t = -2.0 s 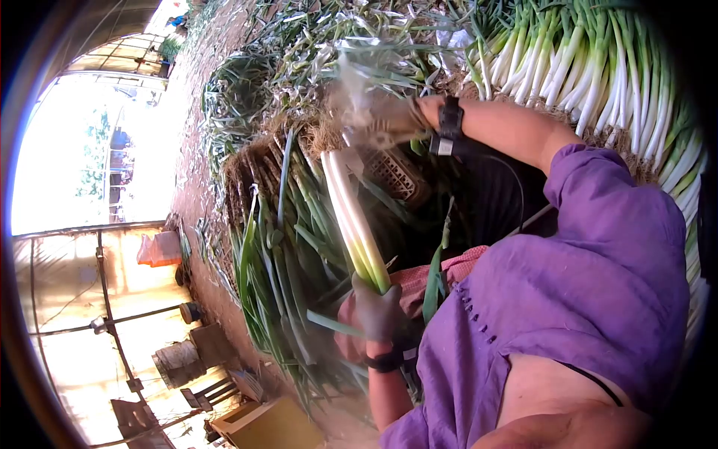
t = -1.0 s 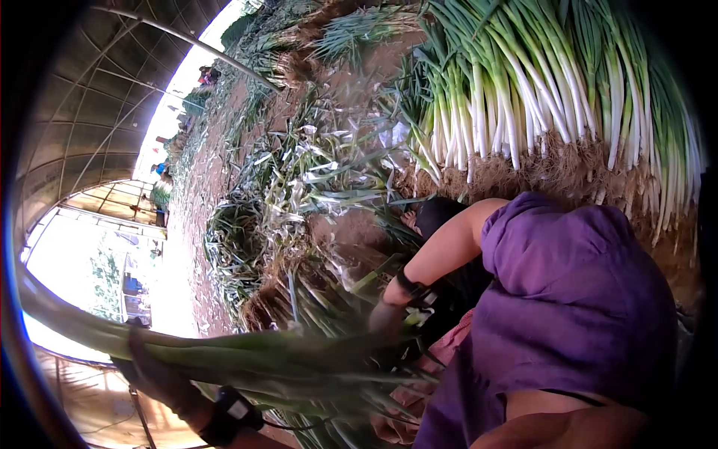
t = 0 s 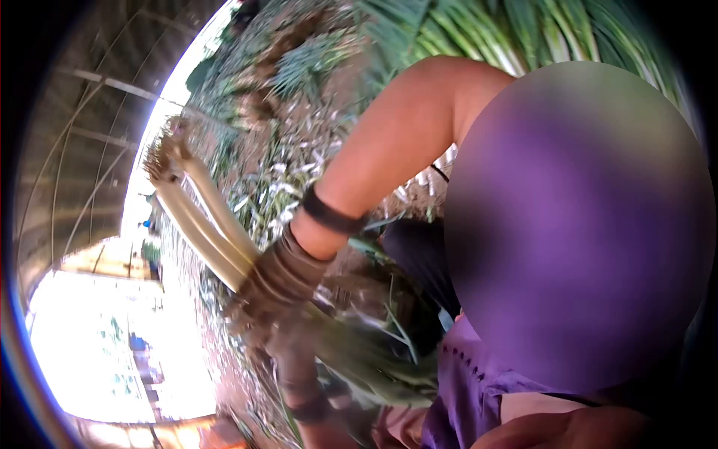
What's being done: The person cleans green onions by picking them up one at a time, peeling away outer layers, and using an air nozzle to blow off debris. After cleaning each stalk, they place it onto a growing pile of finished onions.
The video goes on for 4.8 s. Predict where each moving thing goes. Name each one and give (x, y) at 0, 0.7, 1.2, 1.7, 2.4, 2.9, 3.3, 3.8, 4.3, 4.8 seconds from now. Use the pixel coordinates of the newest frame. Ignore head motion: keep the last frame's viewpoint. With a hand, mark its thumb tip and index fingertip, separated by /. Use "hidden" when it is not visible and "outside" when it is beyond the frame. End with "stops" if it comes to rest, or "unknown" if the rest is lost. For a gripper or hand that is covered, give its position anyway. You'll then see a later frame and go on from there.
bunch of peeled green onions: (256, 286) (543, 11) (562, 51) hidden hidden hidden hidden hidden hidden hidden
air nozzle gun with hose: hidden hidden hidden hidden hidden hidden hidden (343, 260) (331, 324) (362, 335)
left hand: (307, 327)/(297, 310) (264, 253)/(240, 247) (444, 298)/(437, 287) (434, 304)/(429, 294) (378, 339)/(374, 336) (448, 322)/(453, 319) (421, 325)/(426, 326) (384, 306)/(388, 304) (366, 326)/(376, 320) (406, 331)/(408, 332)
right hand: (247, 317)/(232, 333) (543, 26)/(553, 16) (553, 53)/(578, 49) (406, 224)/(385, 208) (436, 299)/(436, 293) (459, 309)/(457, 306) (436, 293)/(440, 291) (347, 271)/(355, 275) (348, 325)/(357, 325) (379, 339)/(372, 321)

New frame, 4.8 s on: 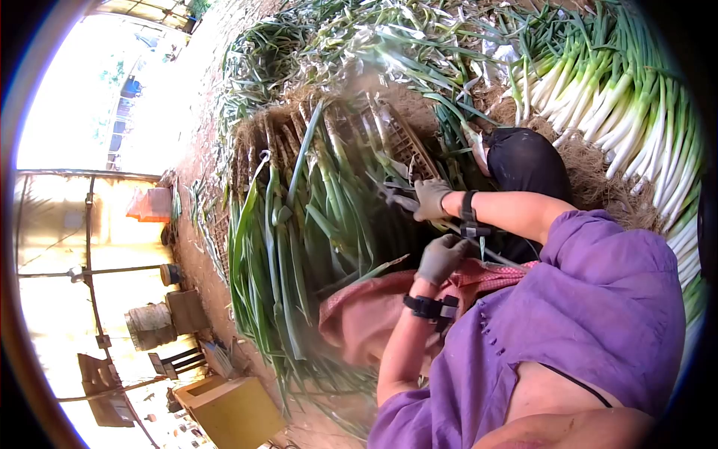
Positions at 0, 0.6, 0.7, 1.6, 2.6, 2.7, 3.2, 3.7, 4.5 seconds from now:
air nozzle gun with hose: (402, 198) (418, 197) (420, 195) (434, 206) (465, 248) (463, 245) (461, 247) (421, 202) (440, 191)
green onion: (283, 196) (300, 176) (254, 190) (346, 193) (408, 212) (406, 215) (410, 218) (410, 218) (416, 226)
left hand: (462, 238)/(457, 238) (321, 188)/(313, 193) (278, 198)/(277, 205) (366, 208)/(348, 221) (406, 234)/(420, 236) (408, 237)/(418, 237) (403, 235)/(416, 239) (423, 249)/(430, 253) (420, 257)/(420, 263)
right hand: (419, 217)/(423, 192) (437, 216)/(433, 183) (438, 216)/(434, 183) (449, 232)/(457, 233) (490, 275)/(487, 258) (486, 271)/(484, 255) (485, 272)/(482, 256) (439, 228)/(442, 216) (459, 222)/(464, 219)

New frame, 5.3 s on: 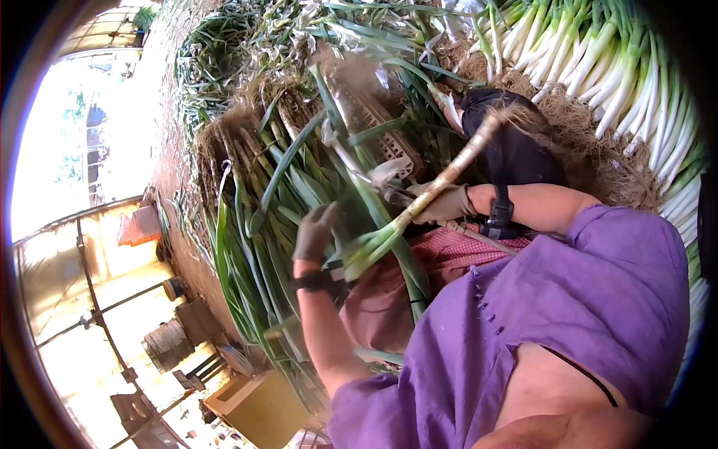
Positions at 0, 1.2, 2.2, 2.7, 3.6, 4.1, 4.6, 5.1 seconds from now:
air nozzle gun with hose: (397, 196) (428, 228) (406, 200) (403, 200) (382, 187) (386, 188) (414, 220) (392, 192)
green onion: (390, 233) (374, 195) (373, 202) (376, 214) (374, 214) (374, 214) hidden hidden
green onion: hidden hidden hidden hidden (264, 203) (266, 209) (346, 201) (360, 195)
left hand: (337, 206)/(335, 208) (374, 209)/(386, 220) (380, 220)/(382, 218) (383, 232)/(387, 231) (283, 238)/(280, 235) (293, 242)/(276, 244) (343, 216)/(353, 227) (374, 216)/(367, 218)
right hand: (416, 220)/(417, 219) (455, 253)/(455, 235) (427, 225)/(433, 215) (424, 226)/(429, 210) (401, 206)/(410, 198) (406, 209)/(414, 198) (443, 246)/(442, 231) (411, 217)/(419, 213)

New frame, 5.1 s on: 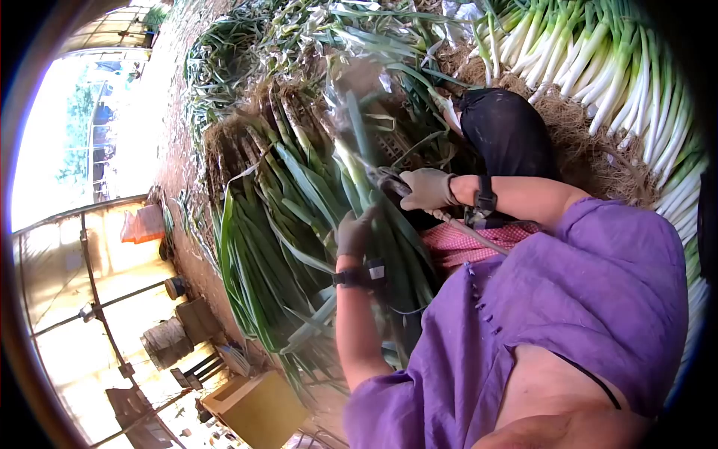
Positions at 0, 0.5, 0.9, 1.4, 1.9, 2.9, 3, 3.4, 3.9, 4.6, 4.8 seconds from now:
air nozzle gun with hose: (389, 183) (368, 159) (355, 154) (389, 212) (384, 176) (375, 157) (376, 158) (387, 142) (386, 147) (388, 182) (395, 192)
green onion: (360, 189) (366, 193) (366, 200) (349, 210) (368, 204) hidden hidden hidden hidden hidden hidden
green onion: hidden hidden hidden hidden hidden (326, 150) (327, 143) (317, 139) (349, 211) hidden hidden
green onion: hidden hidden hidden hidden hidden hidden hidden hidden (129, 306) (221, 218) (314, 180)
left hand: (372, 209)/(367, 212) (386, 229)/(383, 226) (386, 241)/(386, 239) (362, 245)/(374, 241) (361, 239)/(359, 245) (338, 173)/(327, 178) (348, 162)/(319, 165) (331, 156)/(323, 153) (151, 303)/(166, 283) (241, 241)/(228, 241) (314, 196)/(295, 203)
right hand: (406, 206)/(415, 203) (379, 175)/(387, 169) (367, 177)/(379, 172) (404, 222)/(415, 217) (399, 194)/(408, 188) (392, 182)/(402, 174) (393, 181)/(402, 171) (400, 164)/(408, 158) (395, 180)/(403, 168) (404, 205)/(416, 202) (418, 218)/(422, 210)

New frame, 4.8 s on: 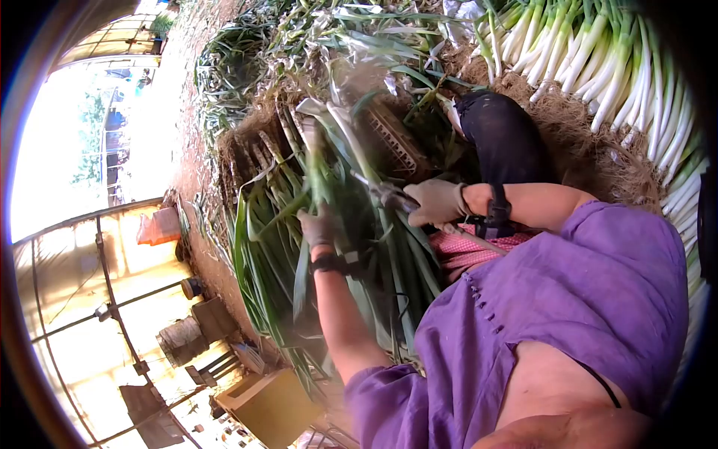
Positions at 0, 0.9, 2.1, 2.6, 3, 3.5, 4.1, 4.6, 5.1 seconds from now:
air nozzle gun with hose: (392, 196) (371, 204) (390, 199) (412, 175) (416, 174) (396, 172) (394, 174) (399, 159) (395, 151)
green onion: (319, 185) (335, 195) outside outside outside hidden hidden hidden hidden
broken green onion top: hidden hidden hidden hidden hidden hidden (313, 157) (327, 136) (244, 72)
left hand: (320, 201)/(303, 207) (345, 223)/(336, 225) outside outside outside (321, 379)/(303, 374) (336, 193)/(328, 193) (349, 150)/(333, 159) (263, 103)/(266, 104)
right hand: (414, 222)/(419, 213) (390, 225)/(397, 219) (398, 214)/(403, 205) (415, 182)/(429, 181) (423, 182)/(436, 178) (407, 198)/(410, 180) (405, 202)/(405, 175) (410, 183)/(401, 153) (405, 179)/(405, 139)

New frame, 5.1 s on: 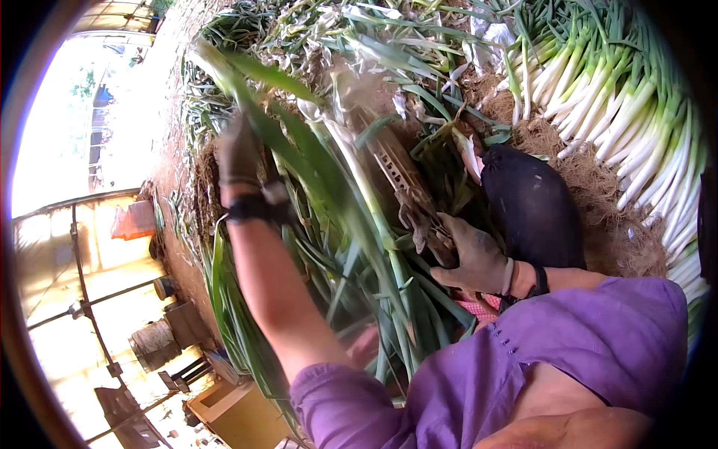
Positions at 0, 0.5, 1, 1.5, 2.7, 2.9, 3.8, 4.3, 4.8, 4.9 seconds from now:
air nozzle gun with hose: (426, 230) (428, 233) (434, 249) (442, 266) (401, 270) (398, 258) (399, 215) (397, 224) (389, 225) (397, 229)
broken green onion top: (230, 81) (346, 46) stops
green onion: (315, 192) (329, 189) (109, 340) (203, 252) (356, 256) (356, 260) (392, 272) (385, 266) stops
green onion: hidden hidden hidden hidden hidden hidden (302, 226) (282, 216) (291, 230) (254, 249)
left hand: (252, 129)/(255, 129) (338, 203)/(324, 207) (111, 330)/(107, 336) (213, 274)/(206, 272) (349, 275)/(332, 269) (359, 282)/(342, 283) (377, 287)/(378, 284) (298, 216)/(285, 215) (306, 241)/(302, 239) (276, 260)/(274, 255)
right hand: (435, 269)/(439, 214) (439, 268)/(441, 218) (442, 279)/(443, 234) (448, 297)/(452, 276) (417, 299)/(430, 292) (410, 287)/(421, 275) (400, 244)/(412, 232) (405, 252)/(416, 234) (399, 256)/(410, 240) (402, 258)/(412, 241)

